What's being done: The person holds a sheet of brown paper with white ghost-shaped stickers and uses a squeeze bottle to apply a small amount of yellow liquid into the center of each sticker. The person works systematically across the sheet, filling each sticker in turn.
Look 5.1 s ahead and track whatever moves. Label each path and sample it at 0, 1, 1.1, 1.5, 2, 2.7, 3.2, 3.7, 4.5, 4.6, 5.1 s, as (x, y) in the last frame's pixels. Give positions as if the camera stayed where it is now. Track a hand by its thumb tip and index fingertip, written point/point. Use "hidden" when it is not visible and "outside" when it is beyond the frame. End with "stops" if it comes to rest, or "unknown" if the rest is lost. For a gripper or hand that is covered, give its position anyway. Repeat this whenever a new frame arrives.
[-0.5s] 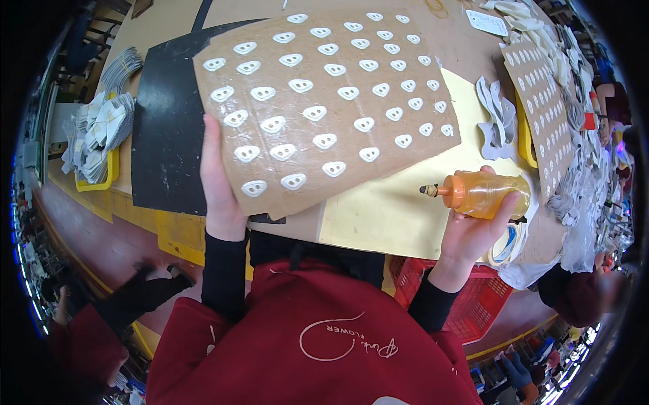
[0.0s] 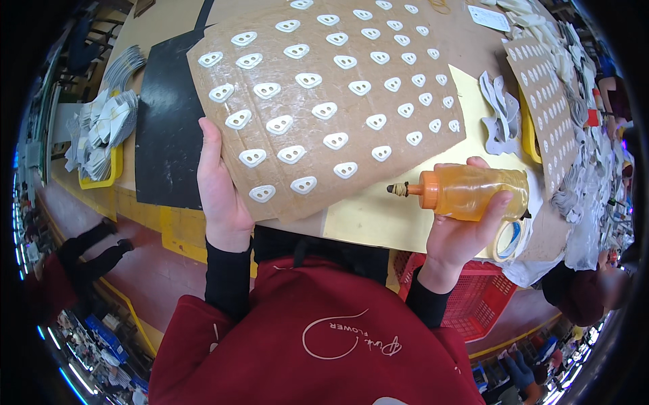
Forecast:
brown sheet with white pieces: (330, 94) (330, 111) (330, 112) (329, 112) (327, 112) (322, 115) (319, 116) stops
orange-capped squeeze bottle: (473, 192) (436, 189) (433, 189) (439, 199) (429, 244) (408, 253) (488, 206) (449, 202) (446, 217) (442, 218) (430, 235)
right hand: (515, 194)/(474, 159) (461, 183)/(436, 157) (455, 187)/(436, 159) (471, 198)/(446, 167) (444, 283)/(444, 208) (385, 294)/(423, 223) (525, 231)/(497, 180) (479, 206)/(454, 177) (457, 226)/(450, 187) (455, 229)/(449, 188) (435, 254)/(443, 202)

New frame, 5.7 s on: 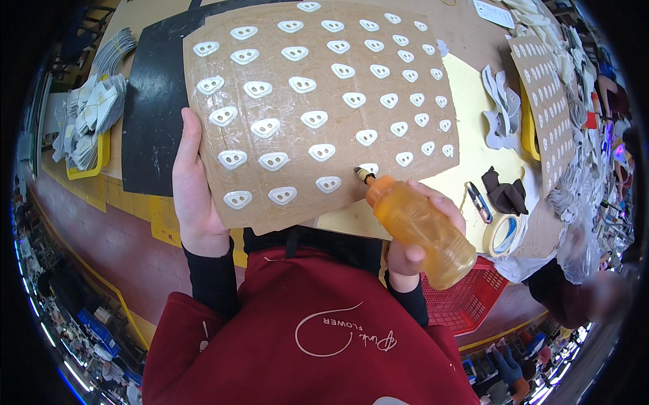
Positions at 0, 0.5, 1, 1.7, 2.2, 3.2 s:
orange-capped squeeze bottle: (422, 229) (453, 204) (431, 222) (470, 197) (450, 183) (450, 181)
right hand: (406, 265)/(435, 196) (495, 215)/(460, 177) (441, 244)/(444, 190) (504, 199)/(467, 167) (477, 183)/(453, 156) (469, 187)/(455, 155)

